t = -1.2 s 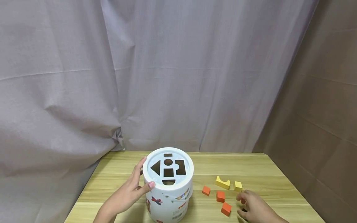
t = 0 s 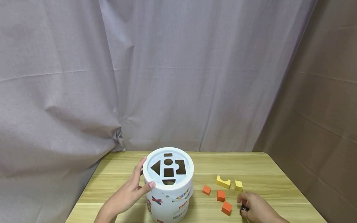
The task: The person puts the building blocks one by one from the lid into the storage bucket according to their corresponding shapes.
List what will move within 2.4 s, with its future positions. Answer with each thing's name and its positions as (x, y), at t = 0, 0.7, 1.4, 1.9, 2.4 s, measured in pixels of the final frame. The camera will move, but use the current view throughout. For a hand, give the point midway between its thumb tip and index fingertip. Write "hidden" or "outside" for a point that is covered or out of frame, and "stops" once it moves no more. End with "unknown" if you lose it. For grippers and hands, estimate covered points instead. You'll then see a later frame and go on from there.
black cube with a white plus sign: (244, 210) (237, 195) (229, 183) (224, 177) (217, 172)
right hand: (245, 207) (237, 192) (231, 182) (228, 176) (222, 171)

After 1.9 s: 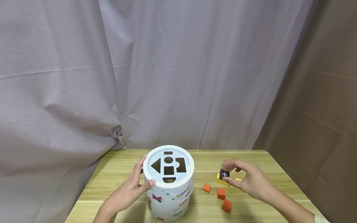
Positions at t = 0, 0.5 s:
black cube with a white plus sign: (224, 175) (217, 170)
right hand: (228, 174) (222, 169)

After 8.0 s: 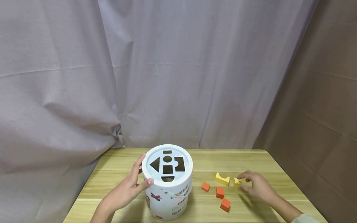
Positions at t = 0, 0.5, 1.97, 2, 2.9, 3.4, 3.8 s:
yellow cube block: (238, 182) (238, 182) (239, 186) (238, 186) (227, 172) (219, 168) (212, 167)
right hand: (243, 183) (243, 185) (243, 183) (243, 182) (232, 166) (226, 163) (220, 161)

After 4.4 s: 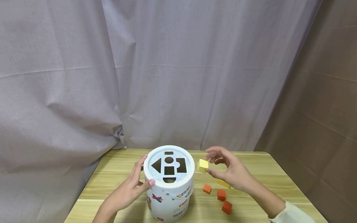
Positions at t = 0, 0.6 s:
yellow cube block: (203, 165) (194, 166)
right hand: (212, 161) (203, 160)

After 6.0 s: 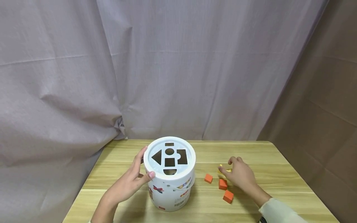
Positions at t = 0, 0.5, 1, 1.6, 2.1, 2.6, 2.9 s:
yellow arch block: (225, 170) (224, 169) (223, 170) (228, 168) (227, 161) (219, 159) (213, 157)
right hand: (229, 166) (228, 168) (227, 171) (232, 168) (232, 162) (225, 159) (220, 155)

